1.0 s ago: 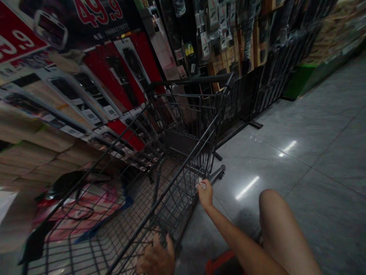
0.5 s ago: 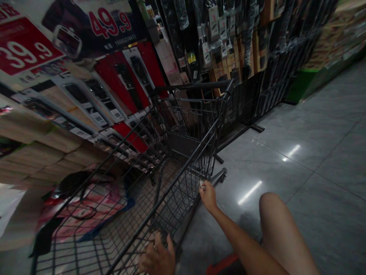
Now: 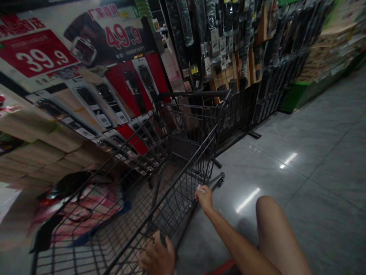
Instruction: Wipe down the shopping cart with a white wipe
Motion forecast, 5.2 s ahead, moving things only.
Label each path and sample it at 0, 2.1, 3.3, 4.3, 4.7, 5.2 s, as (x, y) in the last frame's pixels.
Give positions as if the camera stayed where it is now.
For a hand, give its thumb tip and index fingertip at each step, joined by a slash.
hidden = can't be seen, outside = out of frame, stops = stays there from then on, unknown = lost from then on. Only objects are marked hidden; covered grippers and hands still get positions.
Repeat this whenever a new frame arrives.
white wipe: (201, 189) hidden (205, 195) (210, 184) (213, 180) (212, 176)
dark wire shopping cart: (151, 183) hidden (155, 176) (153, 194) (152, 198) (151, 192)

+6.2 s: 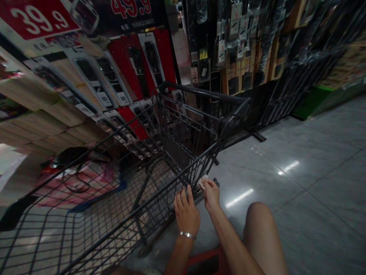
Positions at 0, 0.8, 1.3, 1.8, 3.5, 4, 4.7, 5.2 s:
white wipe: (203, 182) (216, 157) (205, 180) (205, 186) hidden (204, 195) (213, 180) (227, 161)
dark wire shopping cart: (142, 170) (143, 172) (142, 171) (142, 175) (142, 179) (141, 184) stops
left hand: (190, 206)/(189, 186) (189, 207)/(188, 189) (189, 210)/(187, 189) (187, 214)/(186, 194) (186, 221)/(184, 199) (186, 220)/(185, 200) (185, 217)/(184, 202) (185, 218)/(182, 206)
right hand: (202, 179)/(204, 180) (217, 158)/(216, 156) (204, 180)/(202, 180) (206, 188)/(205, 188) unknown

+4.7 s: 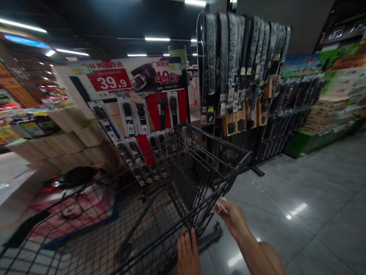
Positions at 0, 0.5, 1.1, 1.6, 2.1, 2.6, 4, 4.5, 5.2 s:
white wipe: (221, 205) (232, 186) (216, 208) (258, 169) (239, 175) (250, 170) (254, 165) (249, 173) (243, 175)
dark wire shopping cart: (152, 208) (152, 209) (156, 202) (168, 197) (170, 187) (174, 184) stops
left hand: (192, 251)/(192, 229) (191, 251)/(191, 233) (211, 235)/(221, 223) (213, 205)/(213, 190) (213, 207)/(212, 193) stops
right hand: (218, 201)/(219, 202) (228, 187)/(229, 186) (215, 209)/(213, 208) (255, 172)/(256, 164) (239, 184)/(240, 173) (251, 175)/(252, 164) (255, 172)/(253, 162) (249, 180)/(248, 169) (243, 184)/(240, 172)

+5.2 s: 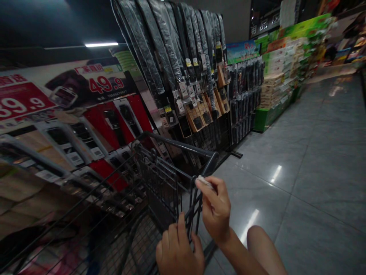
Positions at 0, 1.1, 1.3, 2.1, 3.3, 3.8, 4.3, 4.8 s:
white wipe: (203, 182) (207, 196) (197, 207) (201, 213) (197, 215) (208, 194) (208, 202) (204, 196)
right hand: (207, 191)/(197, 182) (211, 207)/(201, 199) (202, 215)/(193, 209) (208, 219)/(197, 219) (200, 220)/(193, 224) (206, 201)/(204, 187) (210, 210)/(204, 205) (208, 203)/(203, 199)

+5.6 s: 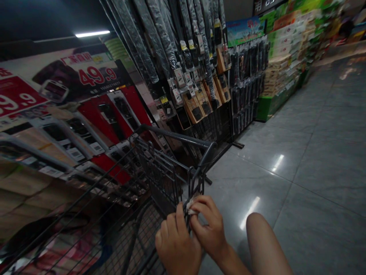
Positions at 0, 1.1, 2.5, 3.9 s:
white wipe: (192, 206) (206, 199) (217, 202) (214, 168)
dark wire shopping cart: (128, 217) (137, 210) (132, 217) (134, 214)
left hand: (185, 217)/(180, 205) (196, 209)/(187, 196) (198, 209)/(187, 199) (196, 209)/(187, 199)
right hand: (196, 211)/(187, 210) (208, 203)/(204, 202) (217, 202)/(220, 199) (218, 177)/(214, 162)

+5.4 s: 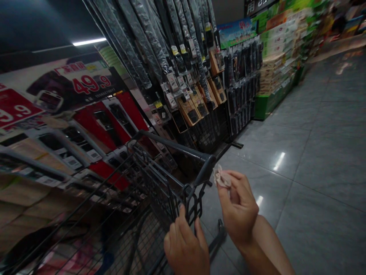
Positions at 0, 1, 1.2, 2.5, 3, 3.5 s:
white wipe: (221, 177) (213, 178) (209, 184) (220, 177) (216, 177) (216, 176)
right hand: (220, 184)/(217, 176) (216, 181)/(211, 176) (209, 187)/(203, 180) (223, 181)/(216, 174) (222, 178)/(213, 167) (223, 180)/(212, 168)

